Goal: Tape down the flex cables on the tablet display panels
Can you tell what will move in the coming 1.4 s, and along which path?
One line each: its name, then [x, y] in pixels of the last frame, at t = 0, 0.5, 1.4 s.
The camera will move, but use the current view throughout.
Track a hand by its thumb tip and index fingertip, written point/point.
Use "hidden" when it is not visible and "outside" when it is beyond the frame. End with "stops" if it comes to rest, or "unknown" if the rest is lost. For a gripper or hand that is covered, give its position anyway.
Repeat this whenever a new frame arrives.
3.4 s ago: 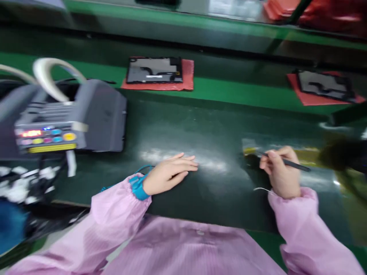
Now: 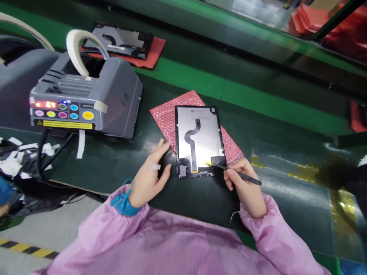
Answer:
black tweezers: [239, 174] [227, 184] [222, 183]
white tape strip: [155, 167] [180, 189] [178, 187]
small yellow tape piece: [209, 163] [197, 171] [195, 171]
left hand: [169, 166]/[171, 143] [185, 180]/[199, 167] [184, 179]/[201, 164]
right hand: [227, 169]/[233, 173] [213, 177]/[222, 182] [207, 177]/[216, 182]

